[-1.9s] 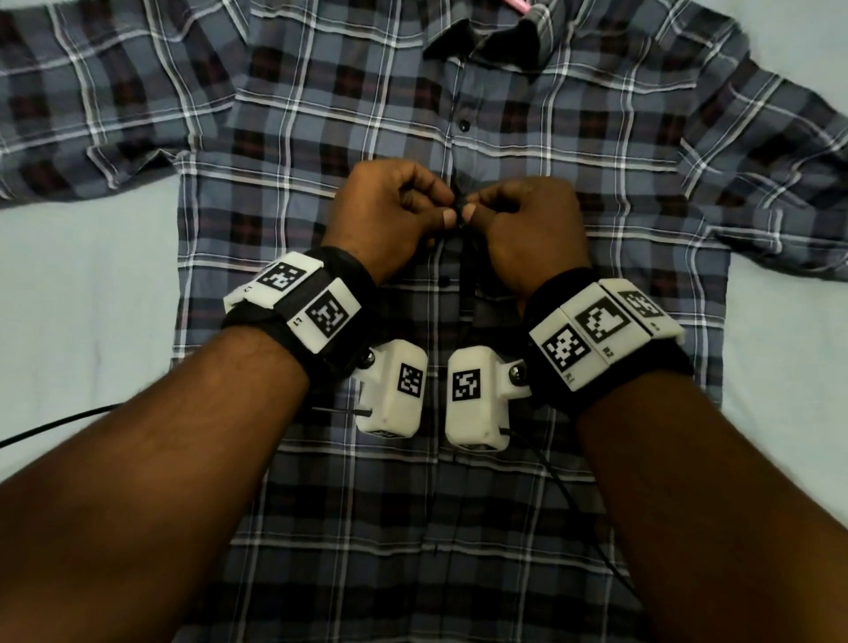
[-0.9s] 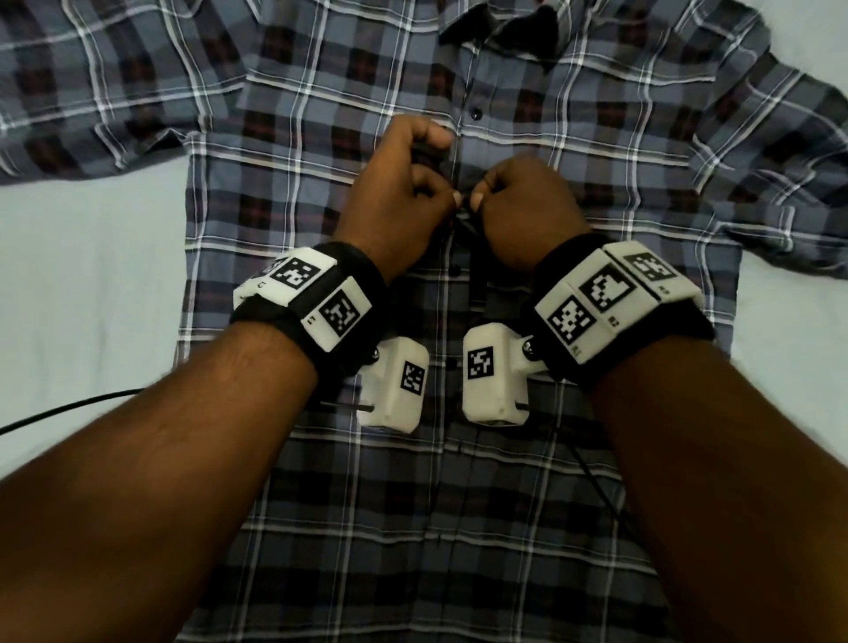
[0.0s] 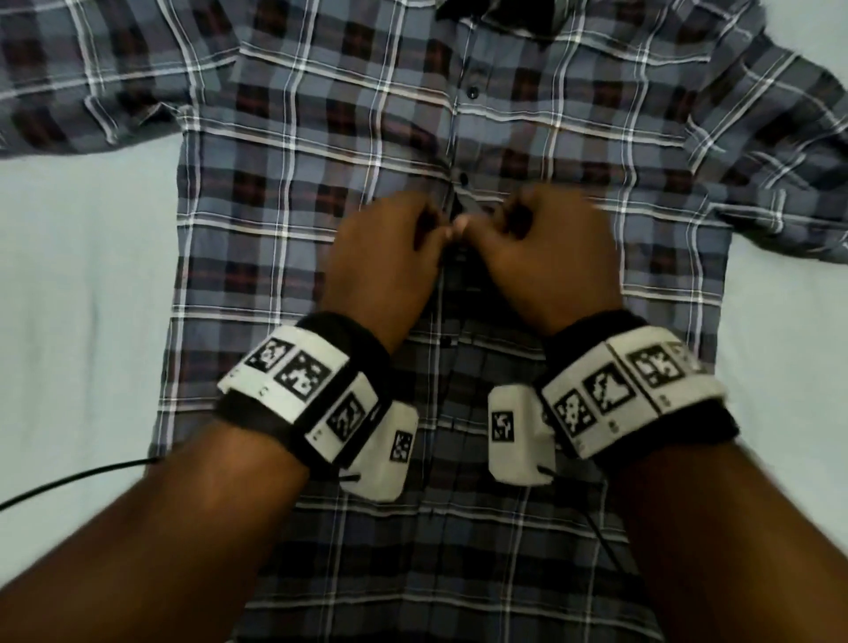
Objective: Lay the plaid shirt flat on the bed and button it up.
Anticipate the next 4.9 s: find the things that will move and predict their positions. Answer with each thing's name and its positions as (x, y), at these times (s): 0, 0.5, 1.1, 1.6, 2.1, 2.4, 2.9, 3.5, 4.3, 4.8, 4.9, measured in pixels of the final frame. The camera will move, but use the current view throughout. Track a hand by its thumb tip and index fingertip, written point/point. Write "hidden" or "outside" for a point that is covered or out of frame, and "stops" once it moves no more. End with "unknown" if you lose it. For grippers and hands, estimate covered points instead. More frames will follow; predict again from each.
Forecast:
left hand: (444, 220)/(442, 220) (435, 238)/(442, 235) (441, 255)/(442, 240) (435, 248)/(436, 240) (440, 258)/(443, 210) (396, 313)/(407, 294) (442, 346)/(438, 320) (439, 348)/(442, 349) (443, 334)/(440, 344) (433, 345)/(433, 307) (426, 347)/(422, 314)
right hand: (467, 211)/(498, 236) (480, 241)/(492, 254) (451, 249)/(447, 251) (454, 256)/(444, 253) (454, 256)/(455, 277) (421, 334)/(451, 311) (465, 343)/(469, 363) (453, 350)/(454, 355) (452, 357)/(444, 354) (448, 340)/(449, 352) (457, 341)/(452, 349)

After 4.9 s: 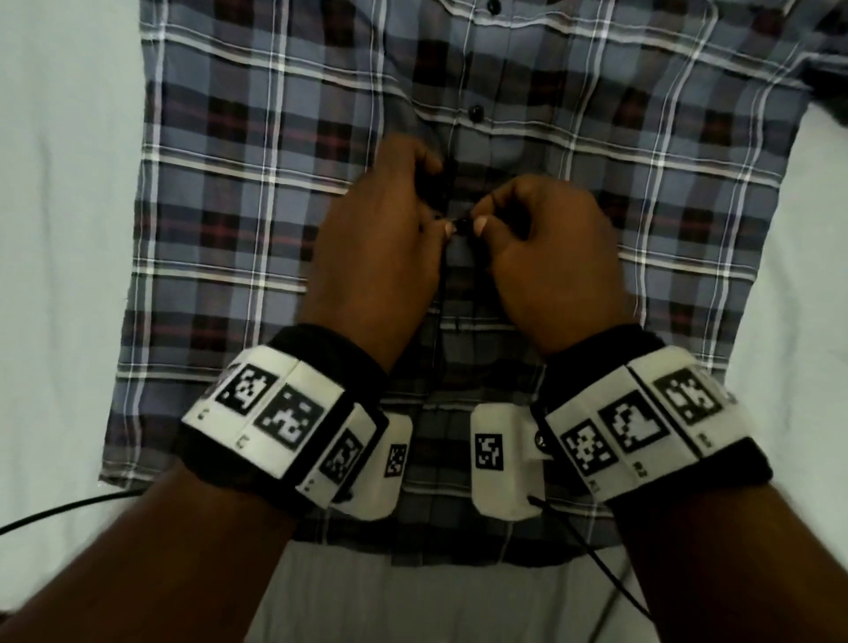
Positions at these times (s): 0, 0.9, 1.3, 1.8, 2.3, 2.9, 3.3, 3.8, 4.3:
gray plaid shirt: (474, 130) (469, 176) (468, 181) (464, 183) (464, 180) (462, 187) (462, 187) (454, 209) (459, 237)
left hand: (442, 215)/(440, 171) (451, 314)/(457, 301) (444, 315)/(449, 312) (447, 320)/(457, 305) (442, 329)/(441, 309) (450, 314)/(444, 311) (432, 321)/(436, 276) (454, 466)/(455, 453) (434, 419)/(437, 388)
right hand: (479, 212)/(473, 218) (470, 326)/(474, 336) (468, 325)/(468, 334) (468, 318)/(462, 318) (458, 326)/(453, 329) (456, 334)/(450, 350) (451, 315)/(451, 331) (445, 363)/(464, 386) (483, 412)/(472, 408)

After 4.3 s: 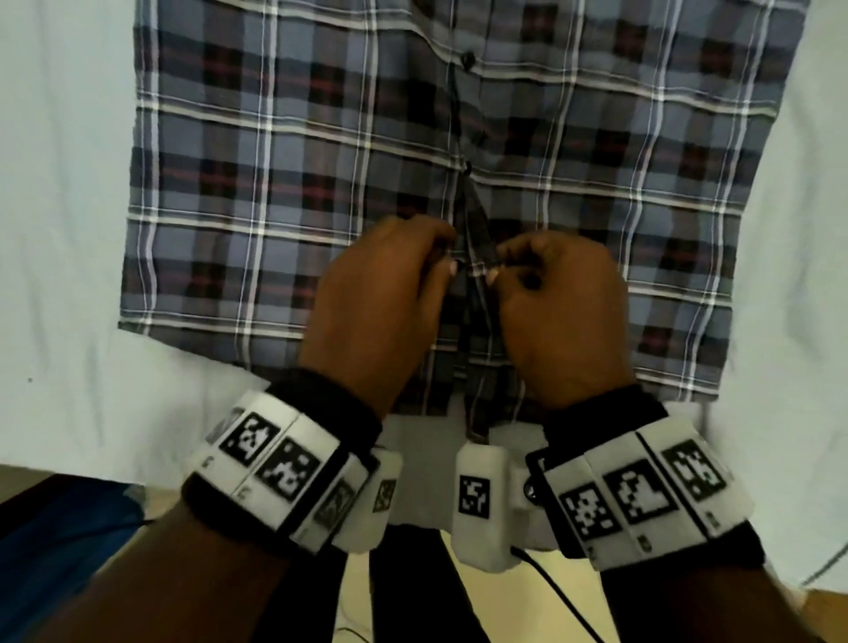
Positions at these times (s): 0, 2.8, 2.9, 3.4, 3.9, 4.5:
gray plaid shirt: (469, 46) outside outside (474, 32) (471, 47) outside
left hand: (447, 260)/(449, 233) (107, 299)/(102, 328) (108, 305)/(93, 347) (381, 391)/(403, 333) (409, 420)/(403, 405) (432, 403)/(444, 309)
right hand: (495, 261)/(484, 255) (704, 352)/(704, 373) (694, 365)/(707, 392) (403, 398)/(441, 388) (451, 403)/(446, 398) (421, 458)/(409, 427)

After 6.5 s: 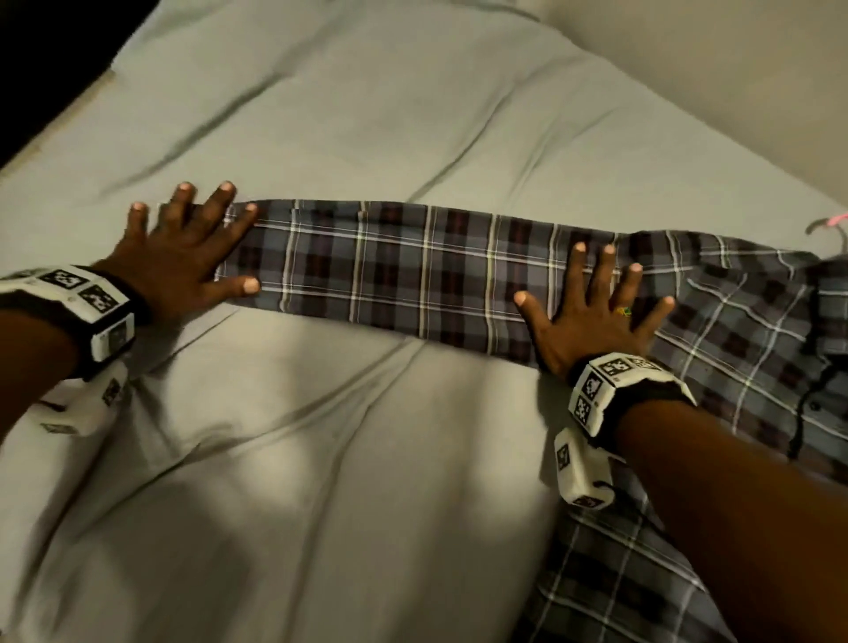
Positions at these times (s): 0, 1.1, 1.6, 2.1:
gray plaid shirt: (788, 497) (715, 410) (807, 553) (749, 537)
left hand: (257, 281)/(246, 202) (231, 258)/(217, 193) unknown
right hand: (525, 290)/(581, 250) (223, 281)/(250, 209) (384, 337)/(417, 265) outside

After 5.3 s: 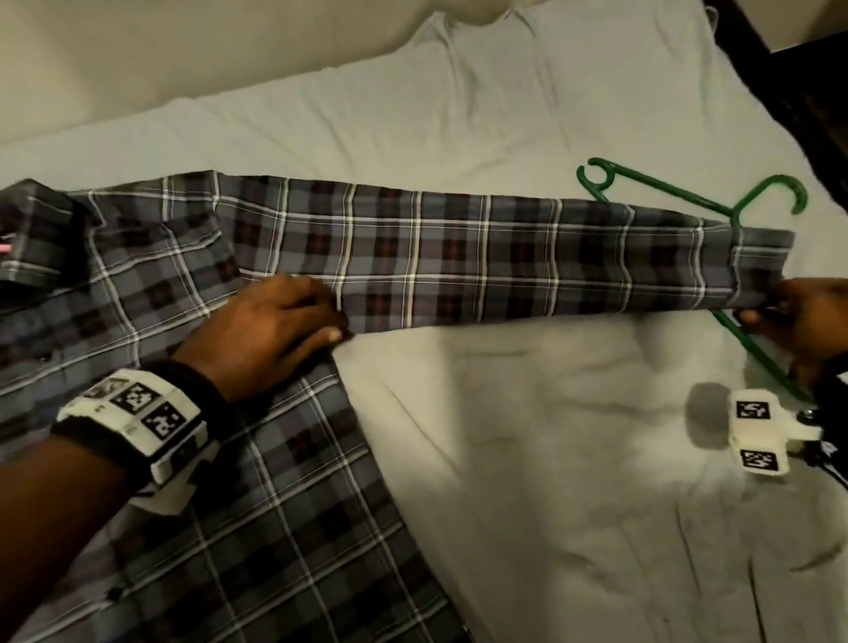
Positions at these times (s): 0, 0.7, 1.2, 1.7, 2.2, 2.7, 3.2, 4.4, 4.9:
gray plaid shirt: (132, 517) (115, 494) (126, 494) (96, 519) (84, 532) (49, 569) (98, 522) (82, 548) (107, 521)
left hand: (335, 328)/(337, 315) (303, 316)/(306, 199) (309, 321)/(312, 203) (317, 313)/(300, 210) outside outside outside outside outside
right hand: (787, 286)/(781, 281) (413, 280)/(437, 220) (371, 289)/(389, 225) (556, 270)/(597, 228) (406, 566)/(412, 490) (297, 564)/(252, 488) outside outside outside

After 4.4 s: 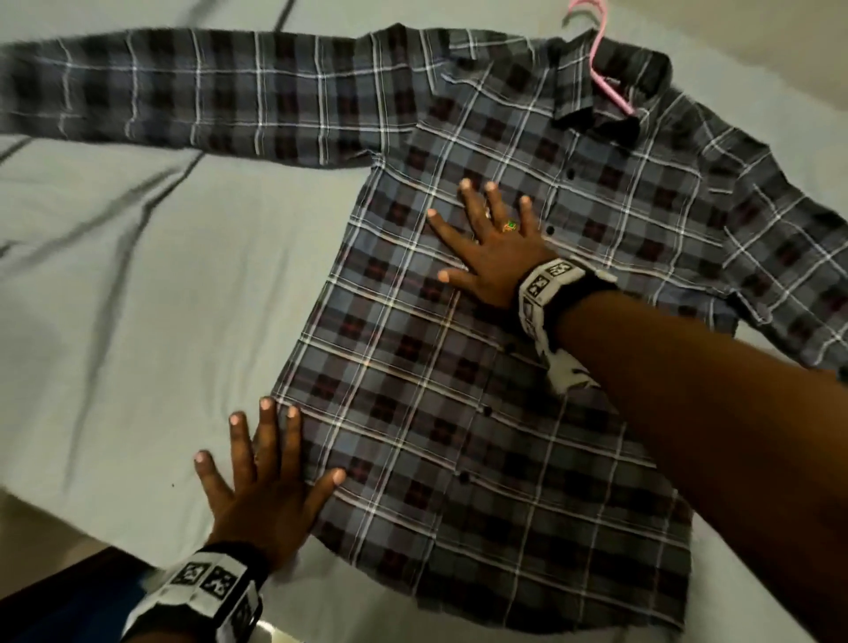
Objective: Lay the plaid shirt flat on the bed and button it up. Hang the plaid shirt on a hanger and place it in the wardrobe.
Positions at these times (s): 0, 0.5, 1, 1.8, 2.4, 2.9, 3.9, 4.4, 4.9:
pink plastic hanger: (596, 77) (596, 77) (596, 77) (596, 77) (590, 75) (610, 67) hidden hidden hidden
left hand: (336, 464)/(283, 406) (347, 466)/(310, 427) (329, 457)/(280, 417) (554, 279)/(576, 228) (553, 279)/(569, 225) (538, 294)/(547, 243) unknown
right hand: (441, 276)/(436, 214) (413, 343)/(397, 277) (448, 316)/(443, 235) (707, 254)/(736, 225) (595, 85)/(621, 71) (608, 68)/(634, 59) unknown

